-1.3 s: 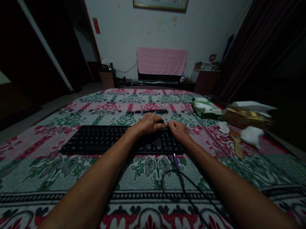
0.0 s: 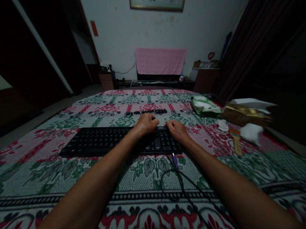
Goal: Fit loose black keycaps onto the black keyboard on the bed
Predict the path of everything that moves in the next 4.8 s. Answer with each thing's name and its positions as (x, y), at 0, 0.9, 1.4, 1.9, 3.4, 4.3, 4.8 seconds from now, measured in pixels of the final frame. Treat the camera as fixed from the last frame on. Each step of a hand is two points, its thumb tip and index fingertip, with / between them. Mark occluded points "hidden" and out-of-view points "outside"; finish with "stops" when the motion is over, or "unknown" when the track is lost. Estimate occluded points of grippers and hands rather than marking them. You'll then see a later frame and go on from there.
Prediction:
wire keycap puller with black handle: (153, 119) (150, 113) (148, 110) (149, 111) (140, 113) stops
black keycap: hidden hidden (154, 123) (156, 123) (152, 112) stops
left hand: (156, 121)/(156, 125) (161, 121)/(160, 123) (153, 115)/(154, 116) (155, 114)/(155, 115) (144, 114)/(145, 115) (145, 114)/(146, 115) (148, 115)/(148, 116)
right hand: (168, 122)/(165, 127) (168, 122)/(166, 128) (164, 123)/(161, 122) (158, 127)/(157, 126) (155, 115)/(154, 113) (155, 113)/(154, 109) (160, 117)/(159, 116)

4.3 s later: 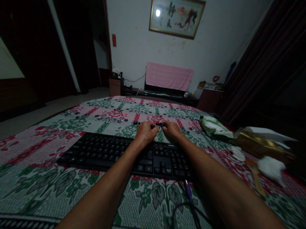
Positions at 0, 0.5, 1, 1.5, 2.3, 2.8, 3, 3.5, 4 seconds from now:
wire keycap puller with black handle: (153, 127) (153, 126) (154, 132) (156, 133) (160, 136) (166, 139) (159, 136) (154, 137) (153, 136)
left hand: (156, 128)/(157, 129) (160, 130)/(159, 131) (160, 138)/(159, 140) (161, 138)/(161, 140) (164, 140)/(162, 145) (166, 142)/(165, 145) (162, 140)/(163, 144) (159, 138)/(159, 140) (159, 135)/(159, 136)
right hand: (164, 127)/(162, 123) (170, 133)/(168, 132) (174, 141)/(171, 140) (174, 141)/(171, 140) (174, 141)/(171, 143) (174, 141)/(171, 143) (174, 141)/(171, 143) (174, 141)/(170, 142) (171, 142)/(169, 139)

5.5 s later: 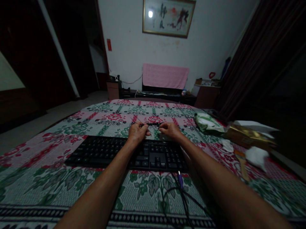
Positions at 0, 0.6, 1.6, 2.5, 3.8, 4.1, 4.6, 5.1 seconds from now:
wire keycap puller with black handle: (142, 127) (141, 126) (142, 127) (144, 130) (149, 134) (148, 134) (147, 134) (145, 133)
left hand: (148, 126)/(147, 126) (149, 126)/(148, 126) (150, 128)/(149, 128) (149, 134)/(149, 137) (153, 137)/(152, 141) (152, 135)/(151, 141) (150, 135)/(149, 140) (149, 135)/(148, 139)
right hand: (160, 129)/(159, 129) (157, 129)/(156, 129) (159, 127)/(157, 124) (168, 140)/(166, 140) (168, 141)/(165, 142) (168, 141)/(165, 142) (167, 139)/(166, 144) (157, 174)/(156, 141)

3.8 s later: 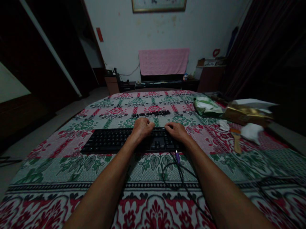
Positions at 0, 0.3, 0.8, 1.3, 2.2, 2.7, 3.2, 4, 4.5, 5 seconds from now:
wire keycap puller with black handle: (148, 122) (147, 122) (146, 122) (145, 121) (146, 121) (150, 121) (143, 120) (142, 119) (141, 117) (139, 116)
left hand: (151, 124)/(151, 128) (150, 123)/(150, 128) (149, 123)/(149, 128) (148, 123)/(148, 127) (148, 122)/(149, 126) (152, 122)/(152, 125) (148, 122)/(148, 125) (144, 118)/(145, 122) (143, 119)/(144, 121) (142, 116)/(143, 119)
right hand: (166, 126)/(164, 128) (166, 126)/(164, 128) (165, 125)/(165, 130) (157, 154)/(156, 128) (157, 149)/(155, 128) (157, 150)/(154, 128) (156, 150)/(155, 128) (156, 131)/(153, 128) (156, 132)/(154, 130) (155, 125)/(156, 125)

